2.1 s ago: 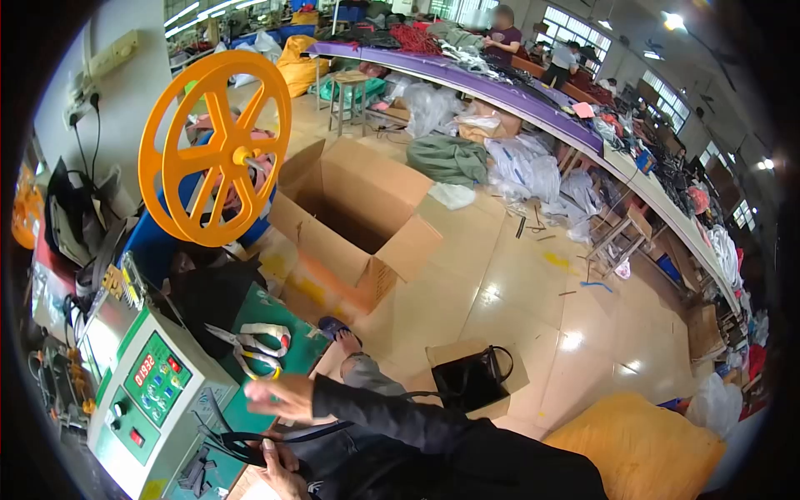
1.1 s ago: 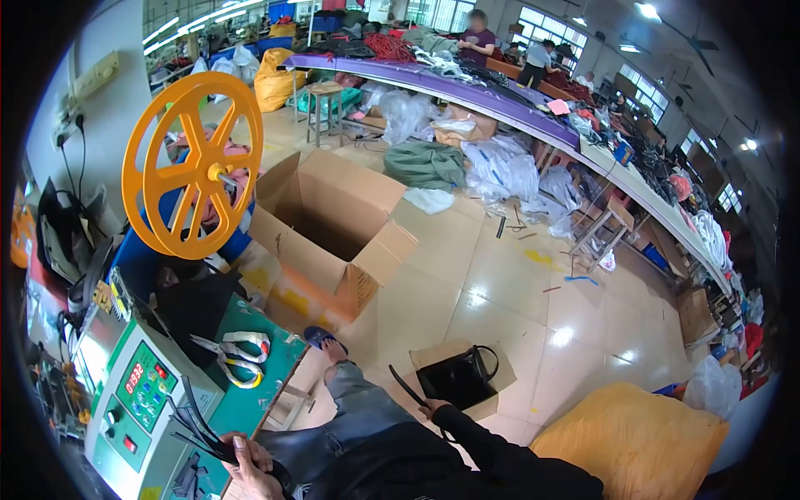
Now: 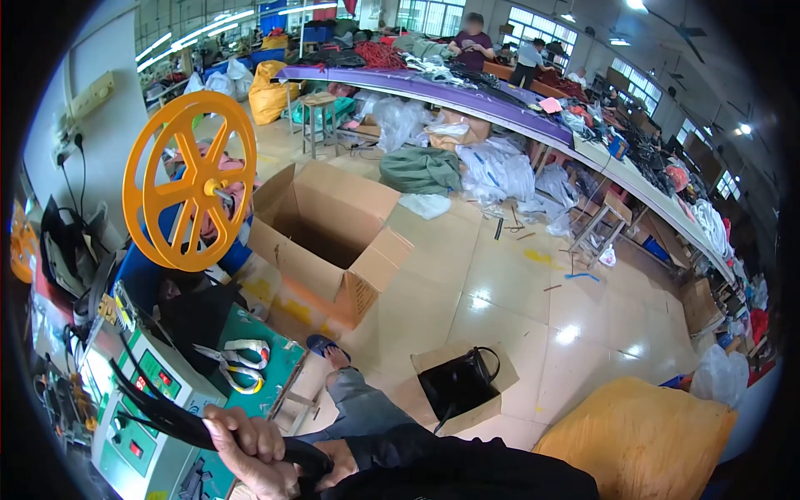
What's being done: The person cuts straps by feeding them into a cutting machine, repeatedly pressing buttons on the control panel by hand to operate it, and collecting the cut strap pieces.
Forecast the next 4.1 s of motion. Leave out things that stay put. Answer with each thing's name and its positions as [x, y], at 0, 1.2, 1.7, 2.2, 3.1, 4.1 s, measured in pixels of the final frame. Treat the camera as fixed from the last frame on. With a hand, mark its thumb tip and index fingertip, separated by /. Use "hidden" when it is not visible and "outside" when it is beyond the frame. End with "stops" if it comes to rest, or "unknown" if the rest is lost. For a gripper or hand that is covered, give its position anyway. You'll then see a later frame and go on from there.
bundle of black straps: [250, 446] [291, 440] [246, 464] [239, 456] [223, 423] [224, 414]
left hand: [213, 422]/[230, 423] [112, 494]/outside [184, 456]/[206, 460] [206, 444]/[222, 444] [192, 432]/[202, 426] [186, 426]/[211, 437]
right hand: [329, 486]/[308, 479] [405, 353]/[394, 334] [298, 473]/[275, 444] [275, 483]/[272, 471] [241, 432]/[238, 423] [220, 424]/[233, 426]

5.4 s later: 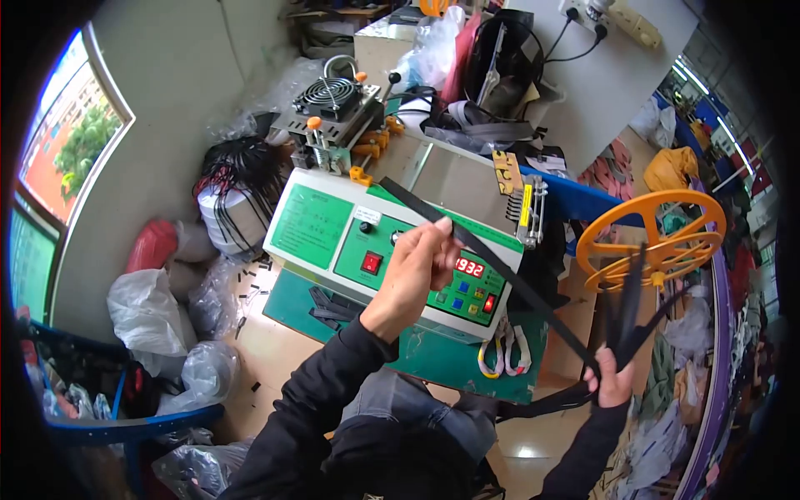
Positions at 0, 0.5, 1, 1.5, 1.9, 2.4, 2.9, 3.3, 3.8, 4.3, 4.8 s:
bundle of black straps: [612, 362] [686, 260] [674, 244] [496, 198] [513, 154] [490, 134] [480, 131] [455, 135] [456, 138] [448, 138] [446, 143]
single black strap: [506, 275] [512, 201] [472, 195] [435, 179] [456, 162] [437, 152] [432, 149] [421, 154] [417, 152] [426, 154] [431, 153]
left hand: [443, 224]/[448, 258] [452, 173]/[468, 202] [428, 169]/[445, 194] [394, 160]/[413, 174] [401, 198]/[418, 204] [380, 272]/[398, 281] [391, 309]/[404, 308] [403, 320]/[411, 298] [435, 313]/[439, 283] [429, 309]/[435, 279] [430, 310]/[430, 283]
right hand: [608, 350]/[599, 350] [683, 241]/[689, 222] [669, 200]/[659, 190] [476, 194]/[473, 209] [493, 148]/[501, 168] [469, 135]/[484, 152] [463, 134]/[474, 148] [438, 141]/[448, 152] [436, 143]/[446, 153] [434, 145]/[445, 157] [437, 152]/[448, 163]

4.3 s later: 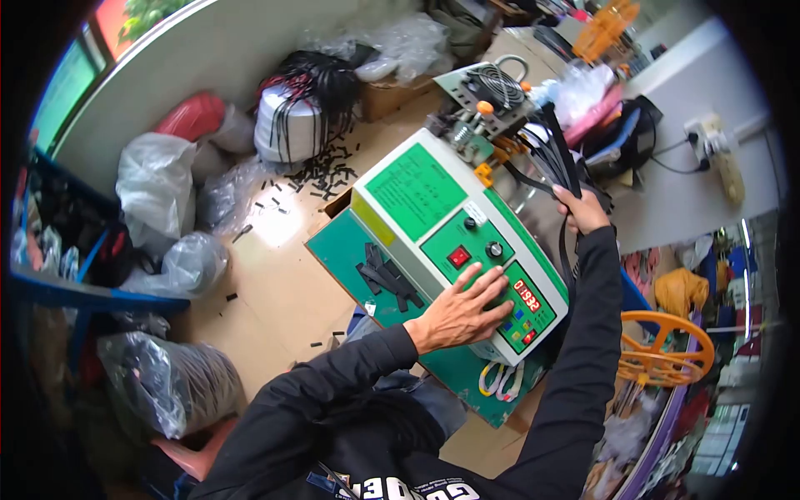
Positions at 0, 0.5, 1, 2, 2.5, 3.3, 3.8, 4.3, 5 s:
bundle of black straps: [571, 190] [562, 190] [573, 191] [597, 336] [627, 327] [552, 488] outside [527, 487] [515, 471]
single black strap: [532, 182] [533, 182] [543, 209] [543, 209] [543, 209] [545, 219] [539, 211] [530, 196] hidden
left hand: [490, 323]/[511, 301] [491, 323]/[506, 302] [492, 327]/[502, 302] [500, 356]/[522, 335] [508, 354]/[527, 336] [603, 297]/[598, 293] [602, 290]/[599, 285] [599, 293]/[599, 288] [556, 333]/[578, 326]
right hand: [559, 188]/[559, 202] [552, 192]/[553, 205] [563, 194]/[566, 206] [583, 332]/[584, 334] [616, 319]/[616, 318] [556, 473]/[555, 467] [545, 487]/[545, 481] [533, 477]/[532, 472] [519, 458]/[523, 453]

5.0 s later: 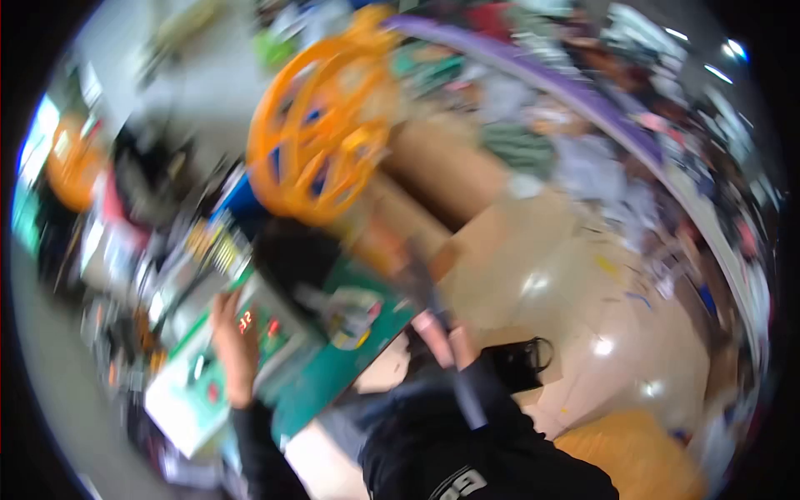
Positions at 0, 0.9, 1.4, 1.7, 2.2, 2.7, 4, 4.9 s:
bundle of black straps: [440, 325] [416, 327] [409, 330] [403, 335] [402, 293] [375, 294] stops
left hand: [252, 314]/[242, 291] [290, 356]/[262, 340] [291, 358]/[262, 344] [291, 358]/[253, 334] unknown
right hand: [418, 326]/[416, 316] [399, 326]/[402, 332] [393, 333]/[395, 335] [387, 336]/[388, 340] [388, 288]/[392, 290] [372, 303]/[377, 288] [370, 297]/[376, 286] [371, 304]/[373, 291]

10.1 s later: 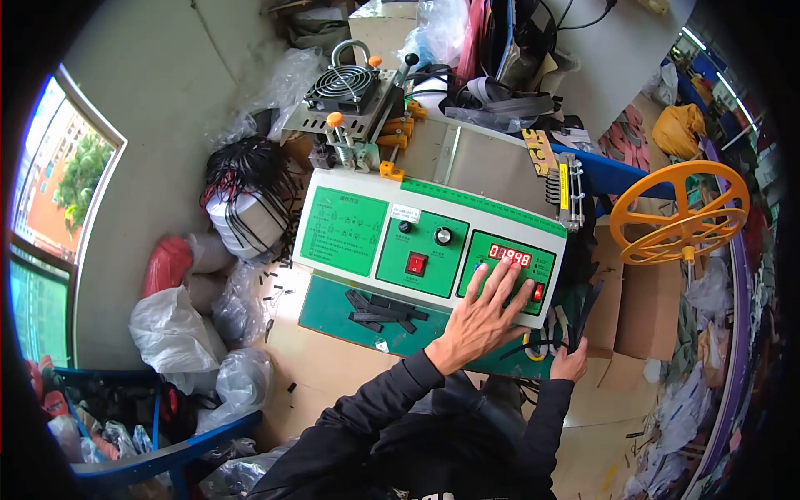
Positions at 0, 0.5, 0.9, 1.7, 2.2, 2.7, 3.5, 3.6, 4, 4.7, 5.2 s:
bundle of black straps: [572, 346] [572, 344] [575, 346] [645, 376] [616, 381] [624, 373] [705, 329] [671, 318] [649, 262] [572, 146] [536, 135]
single black strap: hidden hidden hidden hidden [582, 338] [581, 339] [599, 289] [618, 303] [542, 206] [477, 143] [461, 142]
left hand: [523, 328]/[531, 281] [521, 337]/[532, 284] [509, 364]/[519, 329] [556, 387]/[573, 358] [576, 326]/[588, 336] [575, 321]/[587, 331] [586, 257]/[602, 270] [604, 271]/[618, 283] [456, 173]/[485, 171] [390, 291]/[413, 282] [491, 334]/[496, 306]
right hand: [566, 346]/[580, 337] [565, 347]/[579, 337] [570, 341]/[582, 336] [641, 373]/[636, 353] [611, 375]/[598, 368] [617, 358]/[605, 365] [696, 314]/[683, 302] [662, 300]/[642, 286] [632, 248]/[619, 258] [548, 143]/[558, 159] [514, 138]/[529, 152]

